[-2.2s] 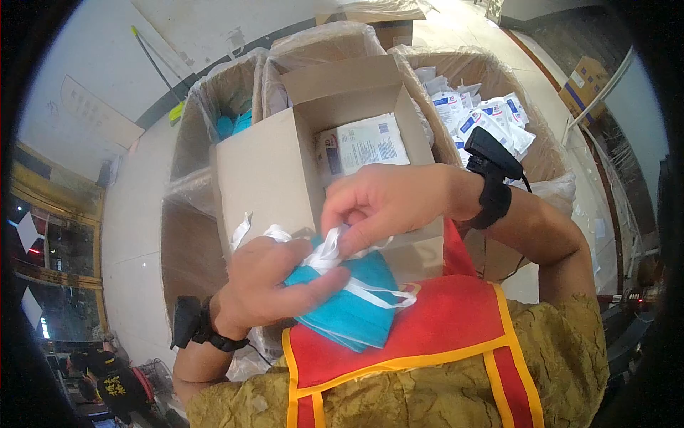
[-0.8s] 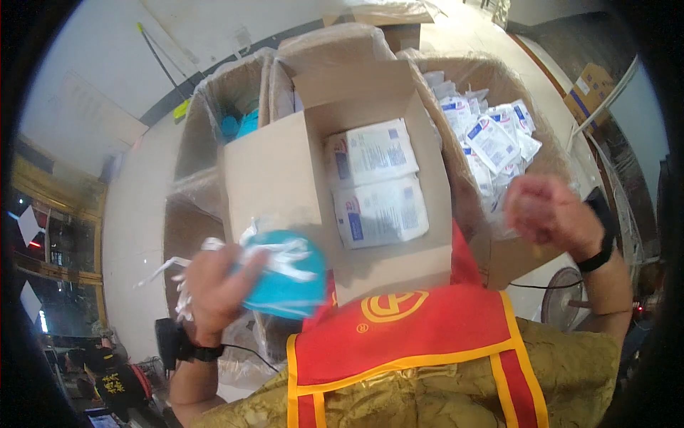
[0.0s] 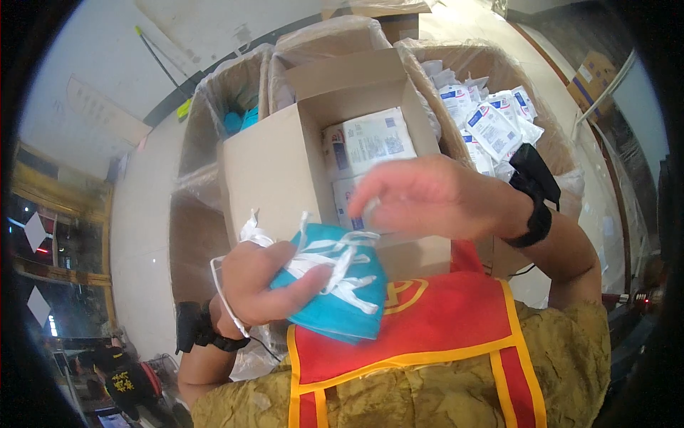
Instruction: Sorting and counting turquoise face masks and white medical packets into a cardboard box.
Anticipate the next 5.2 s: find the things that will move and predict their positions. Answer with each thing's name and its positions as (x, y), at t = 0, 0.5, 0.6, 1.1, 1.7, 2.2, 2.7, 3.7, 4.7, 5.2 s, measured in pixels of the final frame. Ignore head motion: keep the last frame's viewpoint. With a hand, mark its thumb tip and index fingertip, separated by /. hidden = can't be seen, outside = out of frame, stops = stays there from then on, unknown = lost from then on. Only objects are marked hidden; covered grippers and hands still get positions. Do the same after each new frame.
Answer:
stack of turquoise face masks: (337, 287) (329, 267) (321, 262) (289, 242) (339, 276) (346, 276) (280, 237) (173, 171) (255, 252) (243, 233)
left hand: (311, 287)/(312, 265) (292, 259)/(308, 229) (288, 254)/(296, 229) (262, 241)/(258, 226) (314, 266)/(310, 257) (305, 270)/(306, 261) (256, 238)/(249, 214) (193, 165)/(215, 133) (272, 281)/(292, 235) (223, 240)/(212, 229)
right hand: (379, 225)/(355, 222) (389, 238)/(398, 229) (430, 252)/(441, 235) (507, 185)/(508, 203) (364, 274)/(358, 257) (383, 267)/(381, 249) (462, 250)/(469, 245) (308, 171)/(308, 216) (405, 230)/(412, 254) (524, 243)/(531, 250)

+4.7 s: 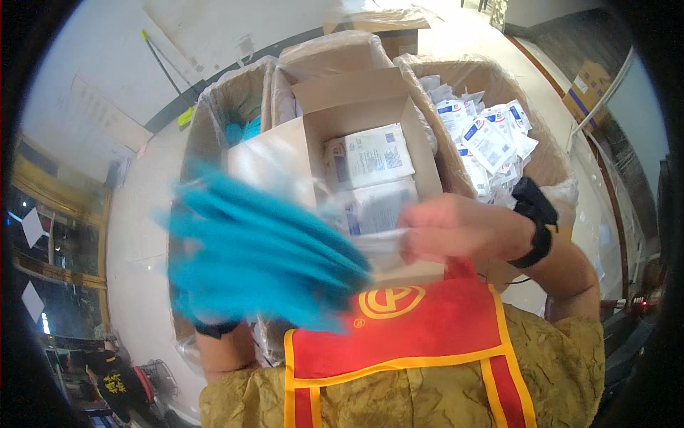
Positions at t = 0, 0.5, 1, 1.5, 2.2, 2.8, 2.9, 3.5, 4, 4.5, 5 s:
stack of turquoise face masks: (262, 251) (246, 239) (183, 183) (205, 148) (212, 137) (219, 141) (221, 139) (149, 174) (340, 309) (171, 200) (196, 152)
left hand: (278, 278)/(297, 236) (226, 245)/(216, 233) (187, 203)/(199, 174) (214, 177)/(224, 125) (201, 174)/(236, 131) (193, 247)/(216, 164) (190, 254)/(212, 168) (161, 226)/(163, 156) (305, 297)/(311, 263) (165, 212)/(161, 190) (196, 183)/(217, 135)
right hand: (401, 234)/(408, 258) (514, 245)/(522, 253) (394, 161)/(396, 191) (333, 170)/(315, 230) (322, 245)/(328, 266) (329, 231)/(327, 246) (324, 229)/(328, 259) (365, 229)/(377, 253) (443, 274)/(451, 281) (502, 190)/(511, 219) (331, 184)/(324, 208)

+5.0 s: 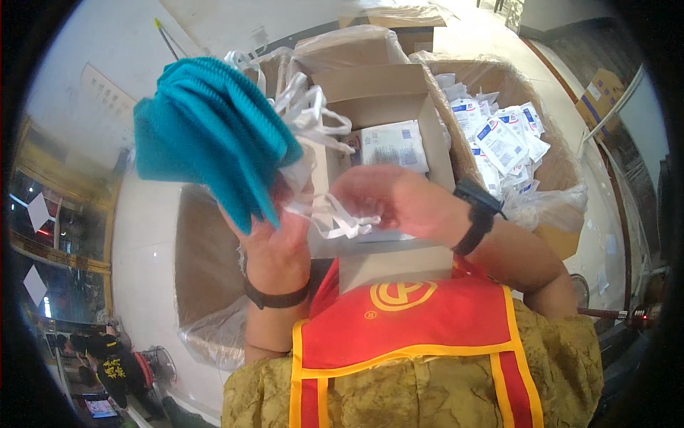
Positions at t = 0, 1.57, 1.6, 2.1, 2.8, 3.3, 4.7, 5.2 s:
stack of turquoise face masks: (216, 134) (197, 186) (186, 189) (281, 194) (330, 213) (354, 196) (383, 240) (358, 235)
left hand: (215, 164)/(238, 118) (192, 204)/(186, 189) (169, 193)/(162, 179) (253, 174)/(243, 159) (318, 177)/(305, 164) (346, 184)/(333, 162) (377, 224)/(365, 207) (353, 225)/(341, 205)
right hand: (349, 173)/(340, 197) (529, 224)/(536, 249) (538, 208)/(546, 232) (532, 243)/(530, 247) (539, 271)/(532, 272) (572, 257)/(565, 262) (535, 194)/(528, 191) (549, 197)/(545, 198)

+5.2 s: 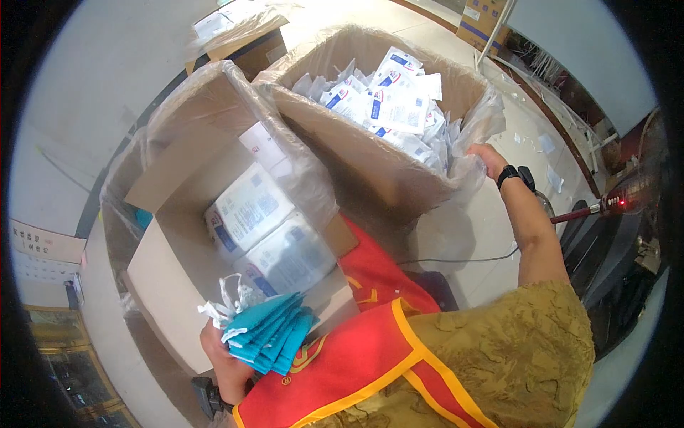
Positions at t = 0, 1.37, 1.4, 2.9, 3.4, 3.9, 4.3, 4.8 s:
stack of turquoise face masks: (270, 333) (258, 336) (258, 337) (285, 332) (222, 329) (220, 331) (213, 270) (183, 233)
plastic-lined carton of loose white packets: (379, 120) (400, 98) (398, 101) (391, 120) stops
left hand: (258, 328)/(237, 310) (251, 338)/(233, 321) (253, 336)/(234, 319) (280, 327)/(255, 301) (223, 335)/(210, 311) (229, 315)/(212, 292) (240, 305)/(223, 278) (181, 315)/(129, 293)
right hand: (468, 148)/(465, 151) (456, 129)/(457, 125) (464, 129)/(464, 126) (333, 210)/(335, 188) (315, 197)/(303, 166) (244, 343)/(183, 299) (223, 302)/(191, 258) (165, 225)/(158, 168)

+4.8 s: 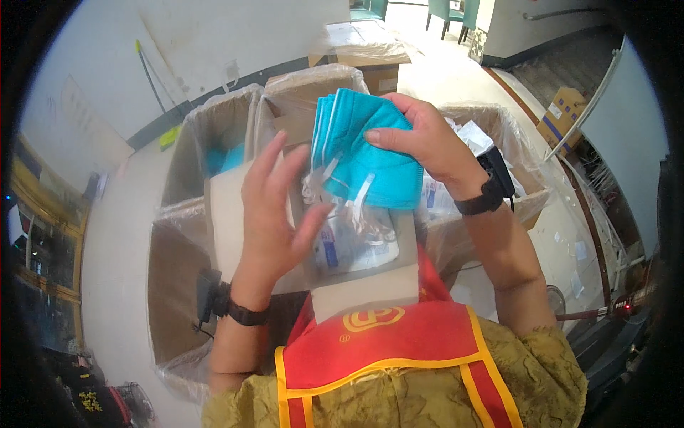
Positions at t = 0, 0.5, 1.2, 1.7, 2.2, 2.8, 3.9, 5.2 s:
stack of turquoise face masks: (363, 150) (355, 172) (349, 248) (343, 306) (304, 180) (337, 175) (258, 239) (343, 188)
bunch of white elastic ear straps: hidden hidden (354, 258) (420, 346) (419, 185) (371, 224) (459, 214) (385, 251)
left hand: (317, 198)/(306, 157) (314, 189)/(326, 167) (362, 273)/(367, 230) (312, 349)/(319, 335) (284, 221)/(286, 215) (315, 218)/(309, 196) (257, 270)/(241, 265) (305, 202)/(319, 189)
right hand: (369, 137)/(361, 112) (388, 141)/(352, 159) (358, 282)/(364, 266) (461, 386)/(469, 365) (406, 192)/(389, 196) (361, 254)/(354, 264) (452, 233)/(457, 229) (395, 209)/(360, 225)

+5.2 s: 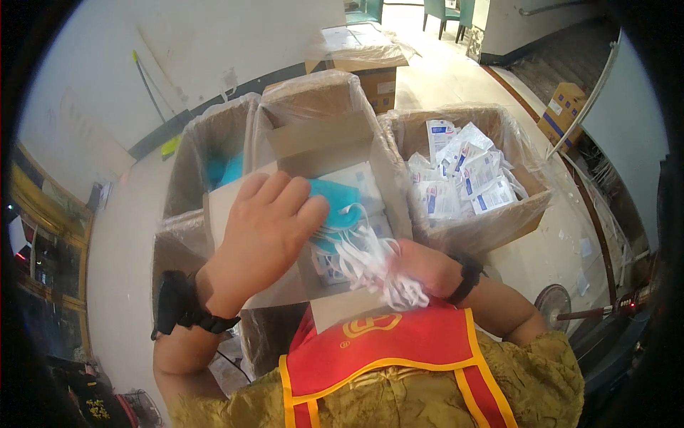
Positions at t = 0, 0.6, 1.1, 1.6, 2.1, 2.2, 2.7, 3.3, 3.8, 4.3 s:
stack of turquoise face masks: (333, 211) (349, 302) (278, 219) (325, 158) (351, 229) (349, 254) (345, 345) (225, 206) hidden hidden
bunch of white elastic ear straps: (379, 270) (397, 312) (430, 226) (358, 242) (383, 220) (370, 233) (440, 354) (443, 253) (373, 200) (316, 222)
left hand: (297, 225)/(309, 213) (320, 339)/(331, 317) (262, 257)/(262, 252) (305, 199)/(307, 193) (344, 259)/(339, 241) (340, 271)/(334, 252) (322, 394)/(322, 379) (222, 220)/(215, 197) (346, 203)/(322, 168) (324, 235)/(305, 206)
right hand: (387, 228)/(355, 244) (414, 323)/(415, 309) (423, 245)/(424, 246) (373, 213)/(348, 217) (386, 223)/(387, 207) (389, 248)/(394, 233) (459, 363)/(458, 337) (437, 269)/(436, 260) (374, 197)/(369, 196) (323, 256)/(309, 234)

